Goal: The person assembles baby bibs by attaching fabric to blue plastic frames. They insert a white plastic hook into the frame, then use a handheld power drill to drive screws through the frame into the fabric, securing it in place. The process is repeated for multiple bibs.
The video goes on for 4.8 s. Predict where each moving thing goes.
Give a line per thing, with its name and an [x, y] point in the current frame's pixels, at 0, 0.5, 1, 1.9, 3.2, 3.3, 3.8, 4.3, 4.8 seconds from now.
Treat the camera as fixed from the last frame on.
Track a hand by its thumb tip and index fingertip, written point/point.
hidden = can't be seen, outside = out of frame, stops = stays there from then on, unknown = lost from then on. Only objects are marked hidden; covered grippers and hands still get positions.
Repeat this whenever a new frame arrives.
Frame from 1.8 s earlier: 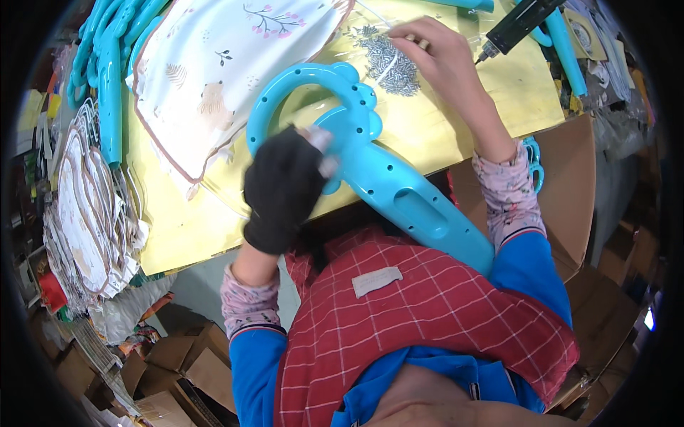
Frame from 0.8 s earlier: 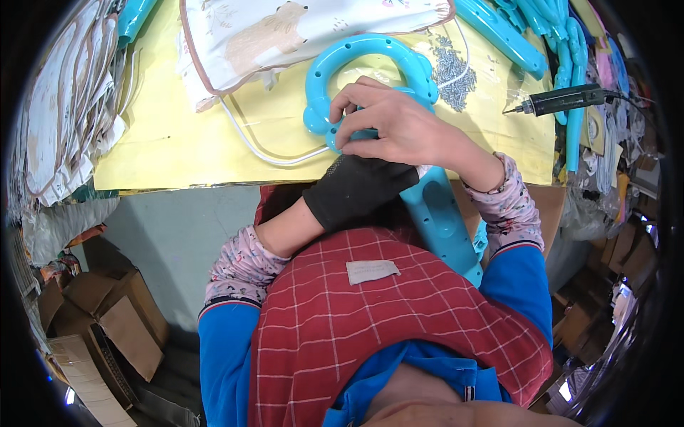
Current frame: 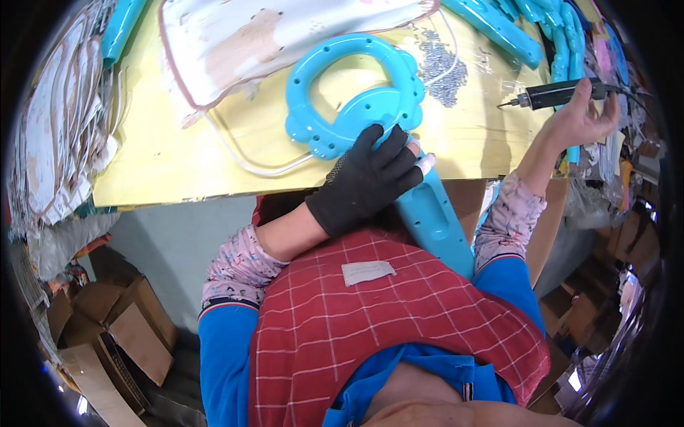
blue plastic frame with ring head: [395, 144] [392, 158] [397, 160] [382, 137] [389, 148] [389, 148] [403, 105] [378, 103] [435, 8]
printed fabric canopy on white wire: [278, 32] [278, 32] [278, 32] [278, 32] [302, 2] outside outside outside [419, 147]
black electric screwdriver: [561, 94] [562, 87] [568, 110] [505, 122] [551, 74] [551, 67] [578, 120] stops
left hand: [404, 178]/[423, 162] [406, 181]/[431, 172] [410, 190]/[435, 183] [430, 169]/[435, 147] [186, 103]/[183, 90] [186, 84]/[195, 72] [163, 44]/[146, 15] [173, 75]/[153, 43] [335, 130]/[348, 115]
right hand: [573, 74]/[602, 94] [560, 79]/[552, 62] [563, 125]/[525, 42] [433, 170]/[401, 35] [543, 63]/[546, 61] [539, 65]/[559, 62] [459, 50]/[448, 20] [448, 242]/[436, 223] [467, 171]/[449, 156]

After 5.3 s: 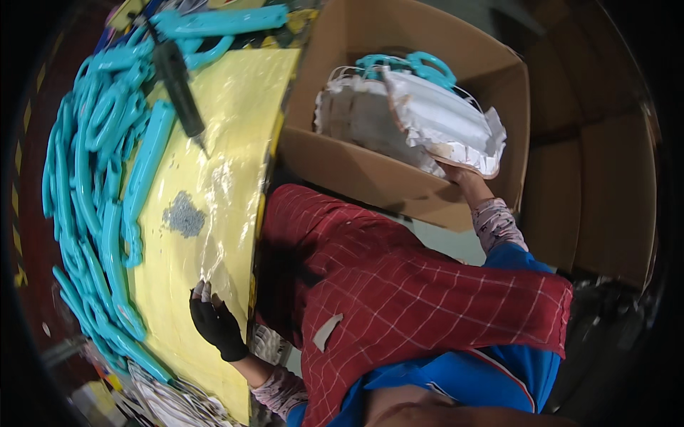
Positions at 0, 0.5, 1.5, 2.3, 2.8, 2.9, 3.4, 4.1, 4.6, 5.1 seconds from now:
blue plastic frame with ring head: [430, 85] [460, 89] hidden hidden hidden hidden hidden hidden hidden hidden
printed fabric canopy on white wire: [444, 123] [414, 130] hidden hidden hidden hidden hidden hidden hidden hidden
blue plastic frame with ring head: [115, 283] [115, 283] [211, 231] [261, 205] [265, 215] [264, 216] [260, 241] [271, 332] [267, 351] [273, 336]
printed fabric canopy on white wire: hidden [189, 416] [189, 416] [185, 340] [183, 336] [182, 335] [185, 339] [171, 314] [167, 315] [177, 326]
left hand: [209, 294]/[203, 282] [164, 333]/[143, 333] [207, 413]/[193, 416] [245, 349]/[222, 342] [250, 338]/[231, 329] [250, 337]/[232, 328] [257, 329]/[241, 322] [207, 304]/[197, 310] [211, 334]/[207, 341] [202, 299]/[207, 300]
right hand: [437, 123]/[427, 123] [436, 126]/[434, 124] [224, 311]/[177, 314] [235, 252]/[242, 234] [243, 253]/[248, 238] [244, 252]/[249, 238] [247, 278]/[245, 256] [234, 292]/[225, 274] [231, 321]/[225, 297] [235, 285]/[236, 283]

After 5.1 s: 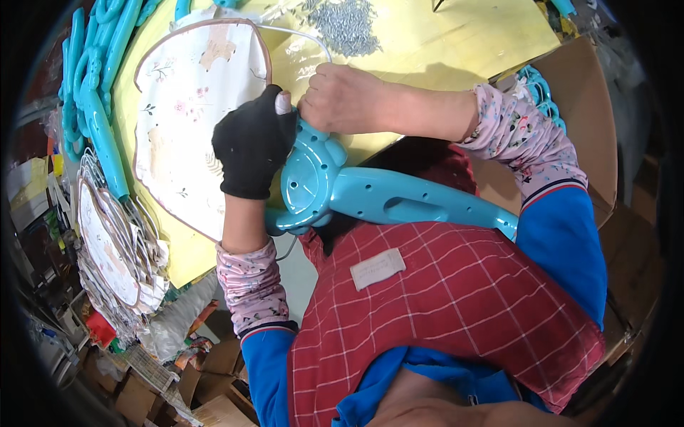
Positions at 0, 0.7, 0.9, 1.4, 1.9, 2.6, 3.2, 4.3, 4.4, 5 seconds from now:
black electric screwdriver: outside outside outside outside outside outside outside [205, 163] [249, 128] outside
blue plastic frame with ring head: [337, 190] [336, 152] [336, 152] [336, 152] [336, 152] [366, 140] [369, 142] [363, 111] [365, 107] [345, 130]
printed fabric canopy on white wire: [198, 117] [212, 105] [212, 105] [212, 105] [212, 105] [212, 105] [212, 105] [212, 105] [212, 105] [186, 91]
left hand: [286, 93]/[280, 102] [316, 50]/[311, 34] [313, 48]/[311, 30] [273, 206]/[261, 207] [304, 201]/[294, 197] [389, 158]/[406, 138] [391, 164]/[407, 142] [385, 135]/[379, 111] [390, 145]/[391, 125] [189, 197]/[187, 189]
right hand: [325, 108]/[329, 107] [383, 55]/[384, 48] [369, 58]/[369, 55] [334, 80]/[334, 72] outside outside [360, 30]/outside [242, 210]/[238, 177] [260, 180]/[215, 113] [461, 25]/[471, 2]

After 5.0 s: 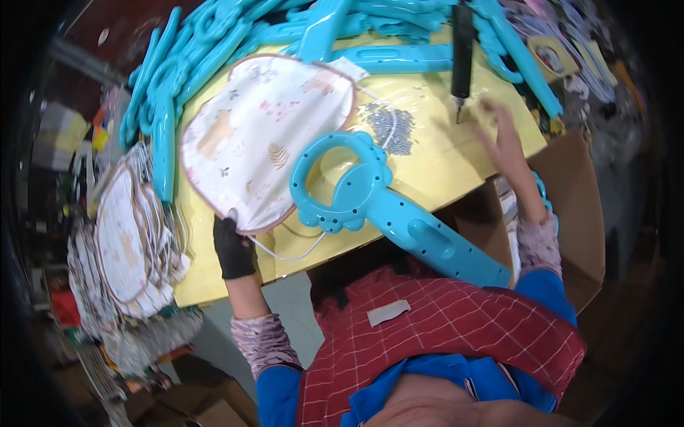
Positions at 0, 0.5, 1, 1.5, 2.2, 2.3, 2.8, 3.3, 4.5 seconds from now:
blue plastic frame with ring head: [379, 205] [376, 90] [565, 217] [557, 265] hidden hidden hidden hidden hidden
printed fabric canopy on white wire: [262, 133] [457, 171] [541, 251] [526, 269] hidden hidden hidden hidden hidden
blue plastic frame with ring head: hidden hidden hidden outside [220, 100] [251, 178] [438, 130] [428, 156] [326, 195]
printed fabric canopy on white wire: [120, 237] [120, 237] [120, 237] [120, 237] [120, 237] [120, 237] [112, 212] [249, 152] [240, 132]
left hand: [233, 221]/[232, 214] [340, 208]/[334, 167] [338, 153]/[346, 120] [303, 55]/[297, 29] [189, 183]/[168, 180] [209, 250]/[186, 236] [135, 232]/[125, 224] [327, 215]/[325, 186] [305, 145]/[301, 120]
right hand: [476, 134]/[486, 115] [444, 203]/[430, 189] [507, 264]/[504, 262] [523, 283]/[518, 284] [343, 124]/[311, 87] [304, 163]/[263, 136] [430, 148]/[427, 123] [418, 149]/[419, 160] [351, 145]/[350, 128]

